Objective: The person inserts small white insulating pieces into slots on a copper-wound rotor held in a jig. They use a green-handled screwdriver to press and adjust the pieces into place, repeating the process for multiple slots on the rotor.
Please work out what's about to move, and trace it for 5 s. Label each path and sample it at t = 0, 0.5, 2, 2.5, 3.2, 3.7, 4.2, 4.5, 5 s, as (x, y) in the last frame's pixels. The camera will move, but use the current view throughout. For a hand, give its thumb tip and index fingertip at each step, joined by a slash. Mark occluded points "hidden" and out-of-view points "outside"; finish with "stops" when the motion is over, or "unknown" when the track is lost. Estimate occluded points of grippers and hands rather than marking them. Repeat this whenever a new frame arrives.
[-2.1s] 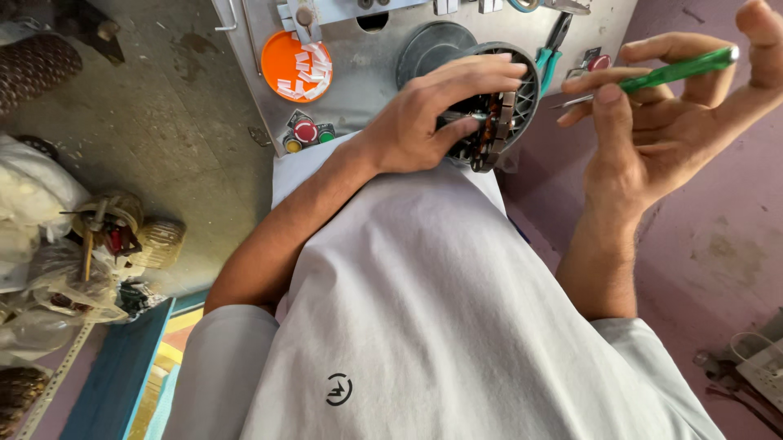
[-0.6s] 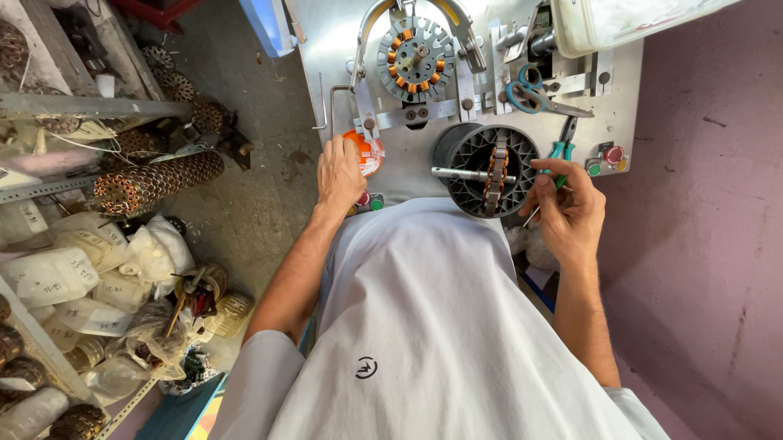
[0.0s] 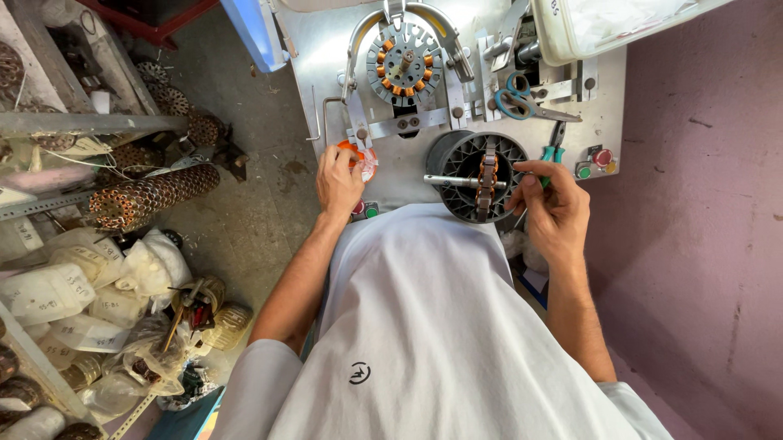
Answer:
green-handled screwdriver: (541, 189) (538, 217) (533, 214) (524, 220) (545, 197) (543, 180) (565, 193) (581, 194) (543, 221)
small white insulating piece: hidden (373, 162) (508, 188) (504, 188) (503, 192) hidden hidden hidden hidden
left hand: (362, 165)/(354, 161) (370, 163)/(364, 161) (481, 184)/(508, 153) (485, 190)/(507, 165) (490, 192)/(507, 165) (492, 198)/(507, 167) (482, 184)/(508, 162) (493, 207)/(511, 138) (501, 220)/(519, 149)
right hand: (528, 174)/(518, 167) (515, 194)/(500, 181) (510, 196)/(519, 192) (503, 193)/(511, 189) (507, 195)/(513, 185) (501, 190)/(514, 180) (558, 190)/(576, 161) (571, 188)/(606, 180) (520, 210)/(571, 213)

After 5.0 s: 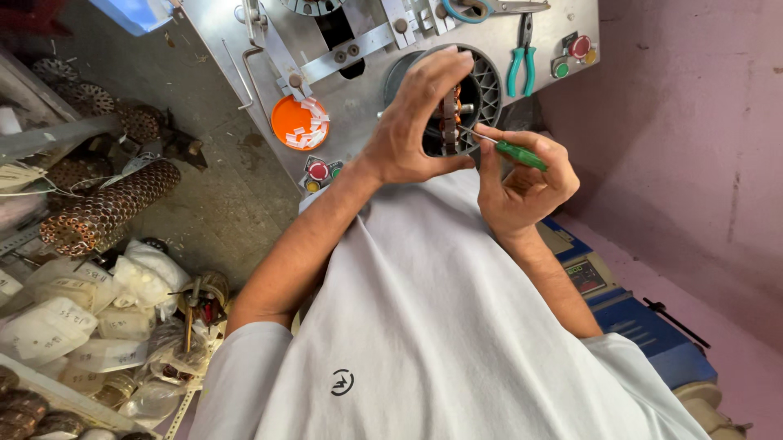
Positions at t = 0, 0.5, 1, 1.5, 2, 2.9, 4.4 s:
green-handled screwdriver: (510, 150) (491, 145) (518, 119) (504, 89) (603, 121) hidden (477, 169)
left hand: (467, 157)/(466, 67) (448, 130)/(466, 89) (449, 120)/(467, 89) (449, 123)/(462, 91) (407, 121)/(401, 94) (302, 132)/(290, 132) (432, 161)/(427, 150)
right hand: (484, 142)/(540, 136) (476, 135)/(502, 156) (491, 117)/(542, 96) (483, 97)/(507, 69) (589, 100)/(624, 82) (511, 209)/(503, 213) (450, 154)/(453, 146)

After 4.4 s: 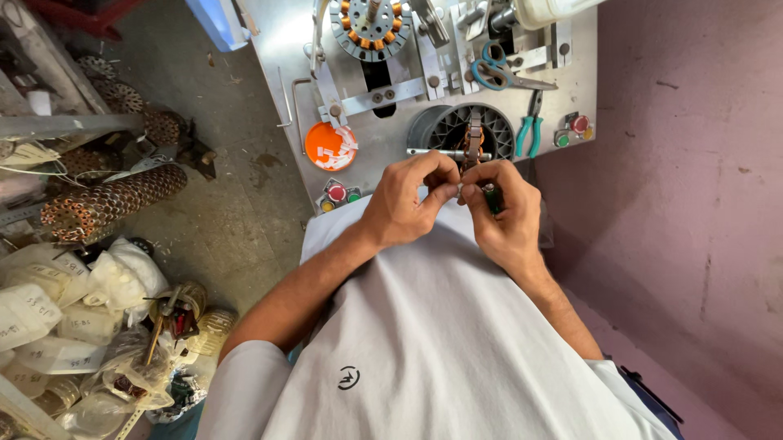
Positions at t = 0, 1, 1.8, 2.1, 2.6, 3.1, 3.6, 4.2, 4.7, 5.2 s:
green-handled screwdriver: (492, 198) (498, 193) (527, 154) (524, 157) (557, 156) (523, 192) (507, 195) (540, 173) (520, 142) (514, 178)
copper-wound rotor with shaft: (473, 147) (476, 161) (473, 164) (471, 166) (473, 163) (478, 155) (478, 166) stops
small white insulating piece: (459, 191) (485, 166) hidden hidden hidden hidden hidden hidden hidden hidden
left hand: (455, 186)/(453, 175) (470, 163)/(492, 137) (472, 172)/(490, 135) (465, 169)/(488, 139) (479, 201)/(497, 114) (475, 185)/(490, 121) (465, 174)/(484, 146) (467, 167)/(488, 141) (472, 171)/(484, 148) (469, 169)/(487, 147)
right hand: (470, 183)/(474, 176) (486, 173)/(491, 168) (480, 164)/(489, 154) (483, 169)/(493, 158) (561, 151)/(583, 134) (502, 185)/(547, 185) (492, 186)/(516, 208) (516, 164)/(551, 165) (503, 155)/(531, 137) (499, 174)/(527, 179)

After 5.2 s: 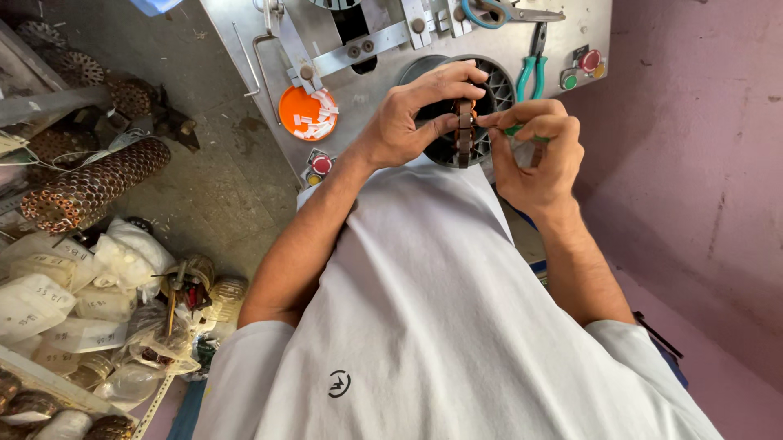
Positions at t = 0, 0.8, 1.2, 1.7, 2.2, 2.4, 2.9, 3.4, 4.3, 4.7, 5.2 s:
green-handled screwdriver: (514, 131) (551, 164) (516, 170) (470, 179) (508, 181) (506, 181) (520, 159) (501, 161) (539, 108) (526, 112) (565, 122)
small white insulating piece: hidden (335, 112) (357, 127) (411, 165) (445, 163) (458, 152) (485, 131) (483, 129) hidden hidden hidden
left hand: (461, 123)/(480, 95) (348, 109)/(332, 110) (321, 102)/(317, 100) (394, 166)/(387, 148) (436, 162)/(431, 161) (455, 167)/(456, 166) (453, 133)/(487, 94) (463, 126)/(487, 99) (470, 137)/(487, 92) (462, 124)/(488, 89) (476, 172)/(466, 51)
right hand: (496, 126)/(529, 132) (585, 144)/(564, 134) outside (407, 180)/(409, 154) (453, 166)/(459, 158) (470, 167)/(472, 162) (489, 136)/(496, 131) (484, 135)/(487, 129) (484, 122)/(491, 110) (487, 119)/(497, 107) (553, 120)/(585, 78)

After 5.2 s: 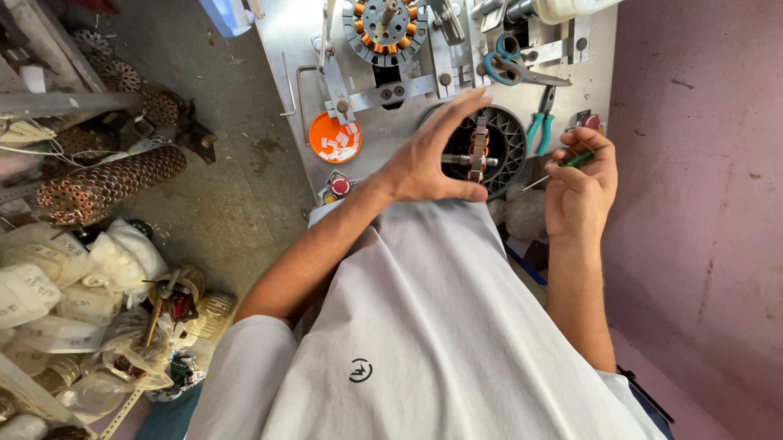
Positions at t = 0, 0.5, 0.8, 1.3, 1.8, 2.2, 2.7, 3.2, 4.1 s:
green-handled screwdriver: (563, 169) (564, 164) (563, 177) (555, 183) (506, 195) (521, 193) (524, 190) (543, 177) (538, 132)
left hand: (485, 200)/(487, 97) (482, 207)/(506, 115) (477, 194)/(480, 116) (463, 155)/(500, 118) (474, 163)/(498, 138) (478, 164)/(500, 140) (480, 166)/(500, 140) (479, 165)/(501, 138) (478, 158)/(495, 136)
right hand: (553, 166)/(581, 134) (576, 158)/(582, 152) (542, 173)/(589, 159) (526, 176)/(591, 170) (492, 184)/(520, 201) (506, 182)/(539, 195) (504, 173)/(541, 187) (521, 163)/(566, 169) (507, 134)/(548, 107)

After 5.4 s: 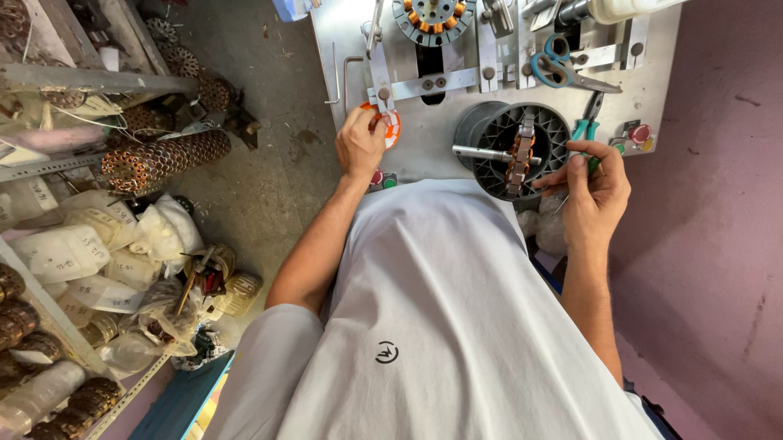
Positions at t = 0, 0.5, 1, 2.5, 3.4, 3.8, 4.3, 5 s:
green-handled screwdriver: (585, 172) (589, 173) (533, 192) (545, 201) (583, 162) (567, 162) (596, 191) (578, 205)
copper-wound rotor with shaft: (521, 156) (521, 156) (521, 156) (524, 165) (522, 169) (524, 167) (522, 166) (540, 160)
small white insulating piece: hidden (377, 129) (485, 172) (533, 170) hidden hidden hidden hidden
left hand: (387, 119)/(378, 115) (380, 124)/(374, 122) (473, 169)/(473, 164) (514, 165)/(544, 143) (518, 179)/(546, 144) (510, 167)/(544, 140) (524, 211)/(549, 113) (534, 202)/(570, 127)
right hand: (577, 152)/(571, 146) (577, 157)/(570, 149) (490, 174)/(500, 166) (535, 176)/(539, 170) (534, 172)/(542, 160) (544, 173)/(560, 144) (576, 183)/(632, 187) (554, 191)/(602, 212)

